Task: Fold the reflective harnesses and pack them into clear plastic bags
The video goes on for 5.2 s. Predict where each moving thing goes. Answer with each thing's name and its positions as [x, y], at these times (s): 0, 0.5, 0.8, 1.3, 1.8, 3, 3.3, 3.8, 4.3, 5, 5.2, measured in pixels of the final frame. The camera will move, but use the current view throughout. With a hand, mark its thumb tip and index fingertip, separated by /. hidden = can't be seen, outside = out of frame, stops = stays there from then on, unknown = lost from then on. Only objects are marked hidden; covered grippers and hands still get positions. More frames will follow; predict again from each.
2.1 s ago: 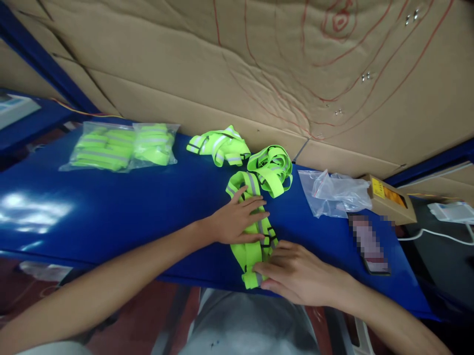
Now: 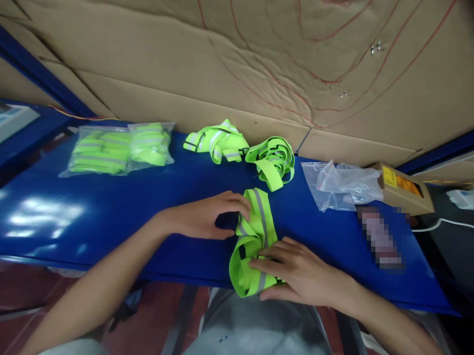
neon green reflective harness: [253, 244] [255, 253] [255, 254] [253, 252] [255, 251] [262, 257] [259, 255] [258, 246] [258, 248] [254, 245] [252, 244]
left hand: [238, 231]/[253, 224] [249, 227]/[260, 220] [246, 220]/[258, 220] [249, 218]/[248, 210] [255, 222]/[265, 221] [264, 237]/[279, 221] [262, 231]/[277, 218] [263, 233]/[277, 220] [262, 235]/[277, 222] [258, 246]/[271, 228] [258, 209]/[268, 208]
right hand: [261, 303]/[250, 266] [263, 323]/[249, 281] [263, 325]/[249, 282] [263, 325]/[248, 281] [261, 321]/[247, 279] [262, 285]/[262, 277] [260, 264]/[258, 255] [251, 298]/[246, 258] [255, 290]/[251, 254] [257, 248]/[255, 233] [254, 244]/[254, 230]

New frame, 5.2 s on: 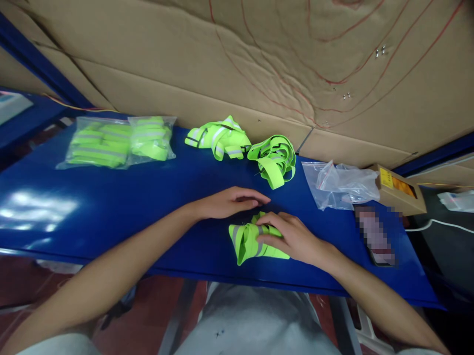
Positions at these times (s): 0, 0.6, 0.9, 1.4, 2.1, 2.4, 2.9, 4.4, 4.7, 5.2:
neon green reflective harness: [254, 241] [257, 237] [254, 254] [292, 234] [271, 198] [275, 207] [274, 206] [269, 194] [269, 192] [274, 199]
clear plastic zip bag: [332, 185] [332, 185] [332, 185] [332, 185] [306, 193] [322, 190] [309, 180] [278, 170] [278, 169] [291, 188]
left hand: [261, 206]/[269, 206] [254, 249]/[259, 211] [272, 279]/[278, 249] [296, 248]/[289, 230] [280, 202]/[272, 188] [285, 211]/[277, 195] [281, 212]/[278, 191] [282, 197]/[269, 179] [280, 197]/[268, 183] [284, 212]/[270, 199]
right hand: [256, 240]/[256, 227] [247, 249]/[258, 228] [251, 277]/[258, 248] [319, 219]/[304, 202] [316, 186]/[327, 180] [325, 188]/[323, 187] [316, 204]/[307, 196] [300, 196]/[299, 198] [291, 203]/[290, 210] [281, 211]/[287, 217]

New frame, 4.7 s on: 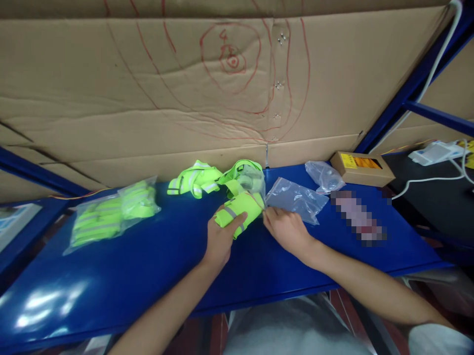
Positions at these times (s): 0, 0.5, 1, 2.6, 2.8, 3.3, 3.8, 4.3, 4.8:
neon green reflective harness: [240, 212] [248, 217] [253, 226] [256, 212] [258, 209] [261, 199] [253, 209] [261, 201] [257, 222]
clear plastic zip bag: [252, 187] [266, 200] [266, 201] [254, 210] [257, 209] [260, 199] [253, 211] [260, 204] [257, 224]
left hand: [249, 214]/[240, 204] [258, 225]/[246, 217] [260, 231]/[248, 211] [237, 214]/[238, 212] [245, 218]/[240, 213] [250, 226]/[245, 210] [250, 220]/[247, 230] [247, 225]/[246, 228] [238, 234]/[238, 235]
right hand: [267, 214]/[270, 220] [257, 224]/[265, 228] [266, 214]/[267, 210] [238, 249]/[240, 230] [244, 243]/[248, 238] [256, 219]/[258, 229] [250, 226]/[252, 236] [271, 218]/[272, 227] [281, 224]/[277, 222]

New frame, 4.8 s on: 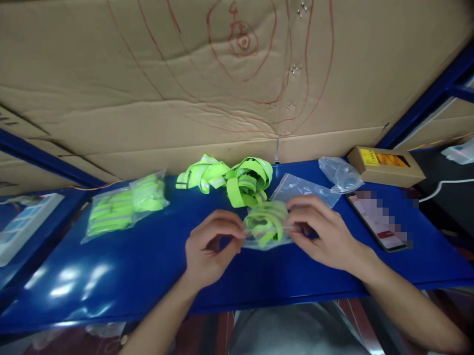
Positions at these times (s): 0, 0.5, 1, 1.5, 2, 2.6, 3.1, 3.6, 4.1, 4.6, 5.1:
neon green reflective harness: [266, 223] [268, 236] [262, 254] [257, 271] [253, 264] [253, 254] [258, 262] [262, 255] [266, 253] [269, 257] [272, 256]
clear plastic zip bag: [266, 226] [267, 232] [260, 252] [255, 268] [251, 261] [252, 250] [256, 258] [261, 252] [265, 250] [268, 254] [271, 254]
left hand: [245, 235]/[245, 237] [259, 240]/[255, 212] [259, 225]/[254, 219] [266, 231]/[262, 226] [259, 227]/[256, 224] [255, 218]/[251, 212] [262, 226]/[259, 218] [255, 215]/[257, 213] [252, 213]/[259, 211] [257, 218]/[262, 214] [256, 216]/[255, 216]
right hand: [292, 227]/[288, 224] [281, 225]/[282, 210] [275, 221]/[276, 213] [263, 236]/[268, 233] [268, 227]/[270, 229] [277, 217]/[281, 221] [273, 222]/[275, 225] [276, 214]/[280, 218] [278, 214]/[277, 215] [274, 218]/[276, 220] [275, 218]/[276, 222]

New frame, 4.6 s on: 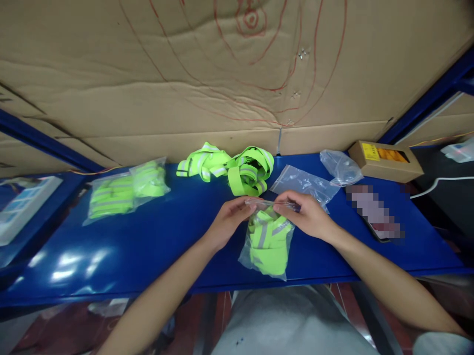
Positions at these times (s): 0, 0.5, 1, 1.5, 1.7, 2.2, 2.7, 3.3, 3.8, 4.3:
neon green reflective harness: [268, 243] [271, 242] [277, 243] [274, 249] [273, 250] [274, 262] [273, 247] [269, 244] [267, 232] [268, 229]
clear plastic zip bag: [267, 240] [270, 240] [275, 242] [273, 248] [272, 249] [273, 262] [272, 247] [267, 243] [267, 231] [268, 227]
left hand: [258, 205]/[263, 202] [257, 203]/[256, 204] [259, 207]/[257, 209] [264, 213]/[258, 218] [265, 213]/[263, 216] [270, 222]/[265, 225] [262, 212]/[255, 218] [259, 211]/[260, 214] [253, 201]/[256, 203] [249, 198]/[255, 197]
right hand: [275, 206]/[276, 208] [276, 206]/[276, 210] [279, 206]/[279, 209] [274, 209]/[275, 214] [273, 212]/[274, 215] [269, 220]/[270, 223] [271, 211]/[273, 212] [271, 207]/[269, 208] [281, 199]/[279, 203] [282, 195]/[277, 198]

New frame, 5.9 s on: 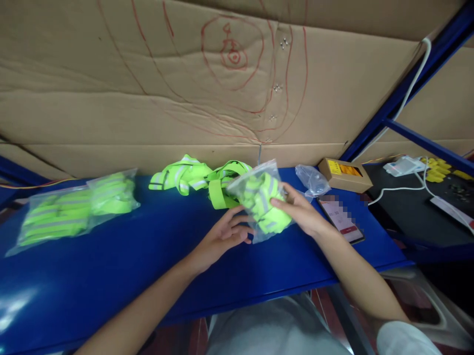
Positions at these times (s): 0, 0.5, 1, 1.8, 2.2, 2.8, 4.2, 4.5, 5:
neon green reflective harness: [263, 202] [293, 173] [325, 154] [147, 163] [114, 178] [51, 205] stops
clear plastic zip bag: [261, 200] [293, 172] [327, 153] [146, 162] [113, 177] [49, 205] stops
clear plastic zip bag: [283, 198] [283, 198] [283, 198] [283, 198] [275, 196] [268, 204] [288, 188] stops
neon green reflective harness: [181, 175] [181, 175] [181, 175] [181, 175] [181, 175] [181, 175] [189, 177] [158, 197] [209, 247]
left hand: [247, 233]/[248, 206] [232, 217]/[237, 212] [223, 209]/[224, 211] [134, 173]/[127, 168] unknown
right hand: [271, 199]/[271, 185] [299, 169]/[297, 171] [329, 161]/[337, 156] [263, 210]/[259, 195] [277, 214]/[275, 201] [275, 222]/[265, 215] [282, 208]/[276, 203] [277, 215]/[269, 209] [256, 266]/[244, 237]

